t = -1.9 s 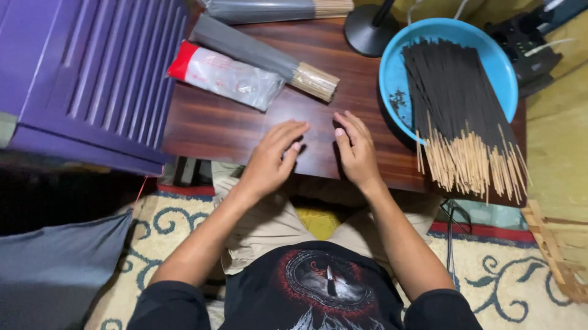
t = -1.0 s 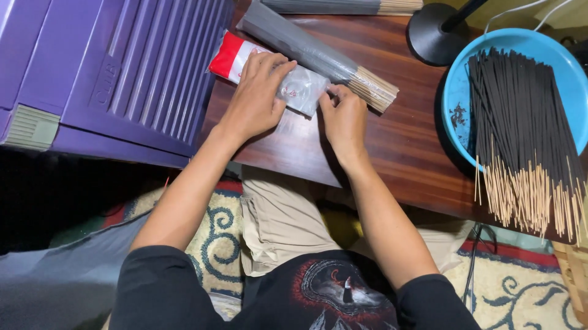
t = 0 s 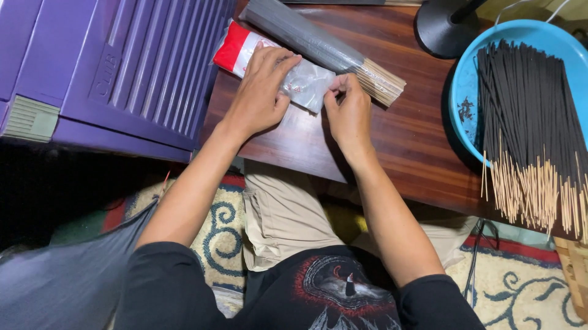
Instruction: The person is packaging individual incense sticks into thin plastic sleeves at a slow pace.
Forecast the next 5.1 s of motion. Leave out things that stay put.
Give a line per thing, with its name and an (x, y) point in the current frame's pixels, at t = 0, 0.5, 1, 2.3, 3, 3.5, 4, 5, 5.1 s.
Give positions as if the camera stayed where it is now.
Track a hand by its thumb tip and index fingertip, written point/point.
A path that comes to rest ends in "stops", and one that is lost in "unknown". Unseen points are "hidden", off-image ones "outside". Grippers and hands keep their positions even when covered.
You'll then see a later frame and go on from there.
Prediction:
left hand: (278, 93)/(298, 60) (278, 94)/(297, 60) (279, 96)/(298, 61) (292, 93)/(307, 68) (301, 87)/(302, 66) stops
right hand: (330, 94)/(332, 89) (325, 90)/(321, 86) (322, 95)/(324, 84) (323, 93)/(322, 91) (317, 93)/(329, 94) (324, 90)/(326, 87) (321, 89)/(323, 86) (324, 86)/(329, 88) (329, 88)/(329, 88)

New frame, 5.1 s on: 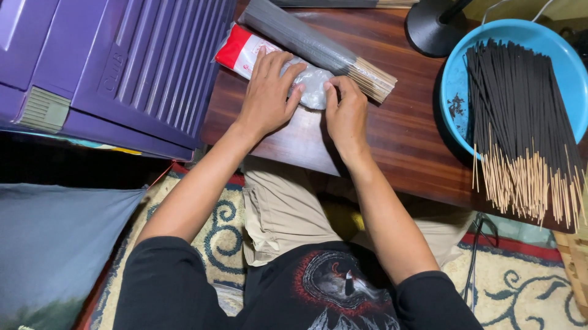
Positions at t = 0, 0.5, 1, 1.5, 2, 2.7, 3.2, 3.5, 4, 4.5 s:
left hand: (302, 86)/(302, 65) (303, 86)/(303, 67) (300, 86)/(301, 68) (299, 86)/(301, 67) (300, 85)/(301, 66) (297, 84)/(300, 63) (298, 82)/(300, 62) (298, 79)/(299, 62) (311, 96)/(327, 75) (307, 102)/(327, 73)
right hand: (329, 86)/(329, 87) (325, 86)/(330, 89) (330, 91)/(322, 80) (322, 84)/(325, 86) (330, 86)/(327, 83) (330, 95)/(336, 100) (332, 96)/(337, 106) (324, 95)/(331, 97) (333, 94)/(333, 92) (344, 109)/(346, 112)

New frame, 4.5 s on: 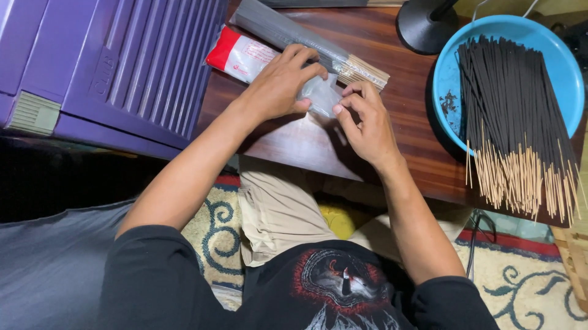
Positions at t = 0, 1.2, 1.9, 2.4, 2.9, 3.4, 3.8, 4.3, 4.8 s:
red and white packet of plastic sleeves: (266, 68) (270, 66) (290, 81) (290, 81) (276, 74) (273, 73) (271, 70) stops
clear plastic sleeve: (323, 95) (434, 104) (430, 126) (409, 88) (205, 125) (218, 126) (229, 158) (234, 148) (229, 155)
left hand: (303, 104)/(321, 75) (303, 82)/(321, 63) (363, 115)/(365, 111) (305, 70)/(301, 67) (131, 85)/(137, 88) (246, 73)/(220, 39) (289, 106)/(299, 65) (291, 104)/(303, 73) (293, 104)/(305, 67)
right hand: (338, 109)/(340, 112) (487, 115)/(485, 116) (464, 109)/(453, 104) (430, 88)/(432, 57) (323, 98)/(354, 83) (316, 95)/(327, 83) (318, 93)/(327, 90) (313, 95)/(318, 71) (317, 92)/(315, 80)

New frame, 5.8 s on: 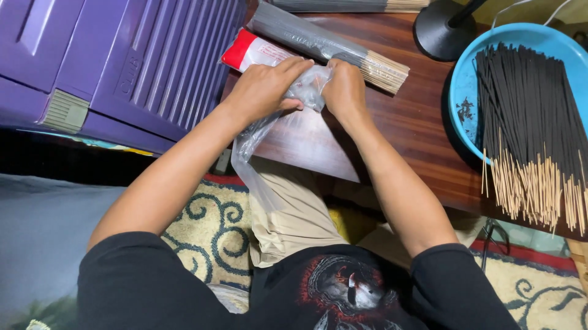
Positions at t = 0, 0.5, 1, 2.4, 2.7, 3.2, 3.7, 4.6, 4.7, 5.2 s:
clear plastic sleeve: (246, 147) (296, 116) (367, 130) (341, 157) (365, 160) (375, 139) (375, 148) (357, 131) (349, 130) (337, 142)
left hand: (298, 106)/(307, 59) (307, 42)/(301, 48) (329, 55)/(325, 56) (348, 83)/(339, 74) (447, 120)/(435, 90) (355, 148)/(351, 143) (325, 135)/(317, 126) (308, 124)/(314, 100) (354, 153)/(363, 125) (400, 160)/(414, 146)
right hand: (320, 81)/(329, 78) (328, 129)/(345, 70) (403, 182)/(404, 174) (468, 152)/(481, 117) (420, 145)/(433, 96) (482, 111)/(469, 121) (475, 144)/(467, 151) (431, 147)/(432, 150) (426, 147)/(424, 155) (426, 154)/(414, 149)

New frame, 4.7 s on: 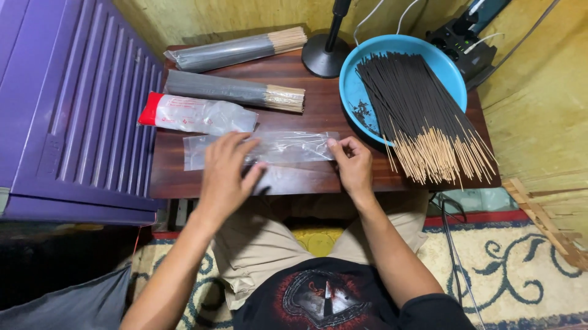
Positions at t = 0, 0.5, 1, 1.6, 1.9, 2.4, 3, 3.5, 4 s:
clear plastic sleeve: (260, 149) (255, 162) (248, 162) (252, 167) (261, 166) (262, 166) (267, 166) (275, 167) (264, 164)
left hand: (265, 164)/(261, 139) (303, 157)/(312, 144) (297, 147)/(300, 145) (301, 149)/(304, 148) (307, 169)/(305, 146) (303, 167)/(303, 148) (309, 169)/(309, 144) (309, 172)/(309, 150) (308, 166)/(302, 140)
right hand: (330, 143)/(332, 150) (331, 148)/(322, 148) (320, 159)/(314, 154) (312, 165)/(312, 161) (323, 154)/(327, 161) (325, 157)/(338, 151) (418, 136)/(423, 133) (406, 134)/(414, 126) (408, 130)/(417, 130)

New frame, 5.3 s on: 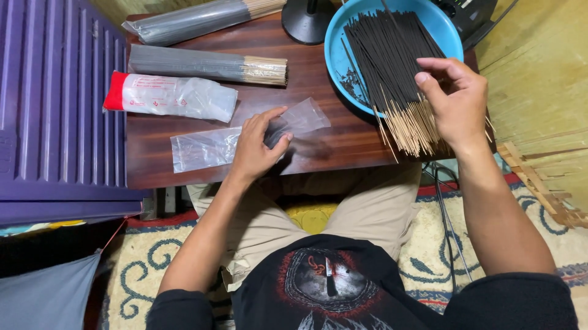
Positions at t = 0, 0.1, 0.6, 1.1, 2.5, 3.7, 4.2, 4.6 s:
clear plastic sleeve: (250, 140) (250, 141) (241, 143) (239, 143) (248, 141) (243, 144) (262, 136) (257, 136)
black incense stick: (413, 57) (424, 72) (420, 78) (414, 105) (293, 113) (260, 125) (265, 125) (264, 122)
left hand: (289, 138)/(284, 110) (289, 139)/(286, 111) (280, 138)/(275, 108) (282, 138)/(278, 109) (269, 134)/(275, 117) (277, 127)/(284, 107) (208, 143)/(192, 124) (187, 167)/(178, 162)
right hand: (421, 78)/(419, 64) (423, 79)/(423, 69) (439, 79)/(440, 79) (448, 103)/(448, 99) (376, 80)/(372, 70) (315, 122)/(332, 108) (322, 107)/(325, 112) (322, 106)/(342, 91)

